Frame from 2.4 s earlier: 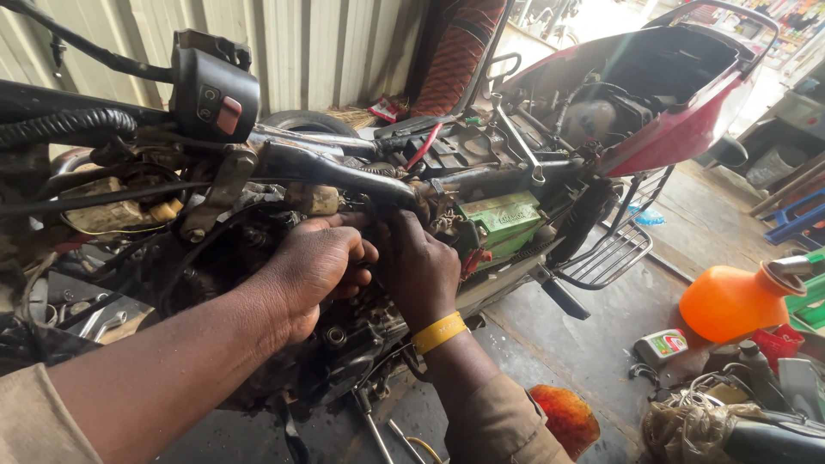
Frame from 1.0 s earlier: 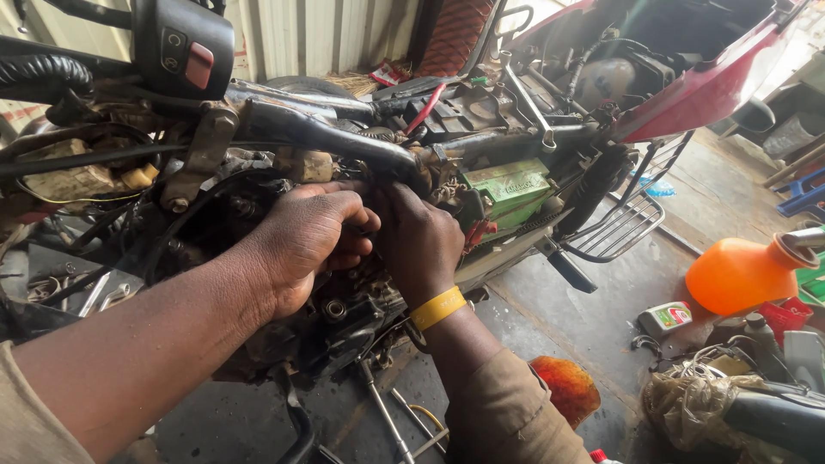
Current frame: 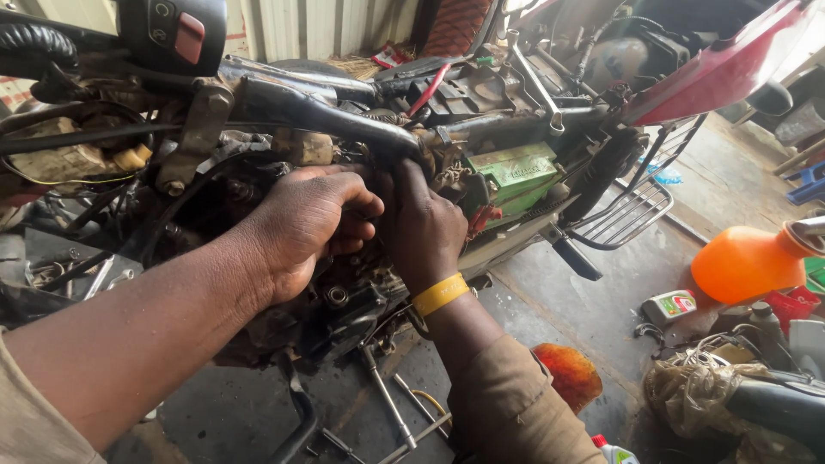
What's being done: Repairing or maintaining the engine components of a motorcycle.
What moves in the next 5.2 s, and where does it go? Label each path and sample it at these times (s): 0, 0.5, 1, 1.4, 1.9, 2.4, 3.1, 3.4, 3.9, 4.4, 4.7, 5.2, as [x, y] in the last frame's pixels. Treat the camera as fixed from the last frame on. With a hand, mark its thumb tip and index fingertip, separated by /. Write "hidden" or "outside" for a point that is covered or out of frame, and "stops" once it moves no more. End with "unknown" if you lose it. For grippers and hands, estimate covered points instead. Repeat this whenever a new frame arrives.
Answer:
left hand: [367, 194]/[374, 199] [370, 195]/[374, 204] [368, 192]/[372, 204] [368, 189]/[372, 202] [369, 184]/[375, 197] [362, 181]/[368, 194] [358, 178]/[364, 194] [360, 176]/[366, 194] [361, 172]/[365, 189] [355, 174]/[359, 191] stops

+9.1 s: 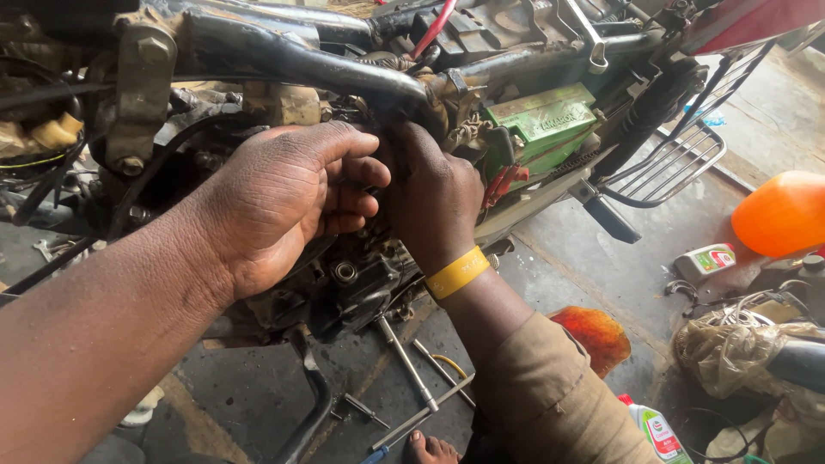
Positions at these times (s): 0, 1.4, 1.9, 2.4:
right hand: [385, 146]/[392, 123] [384, 101]/outside [385, 90]/[378, 2] [390, 98]/[376, 13]

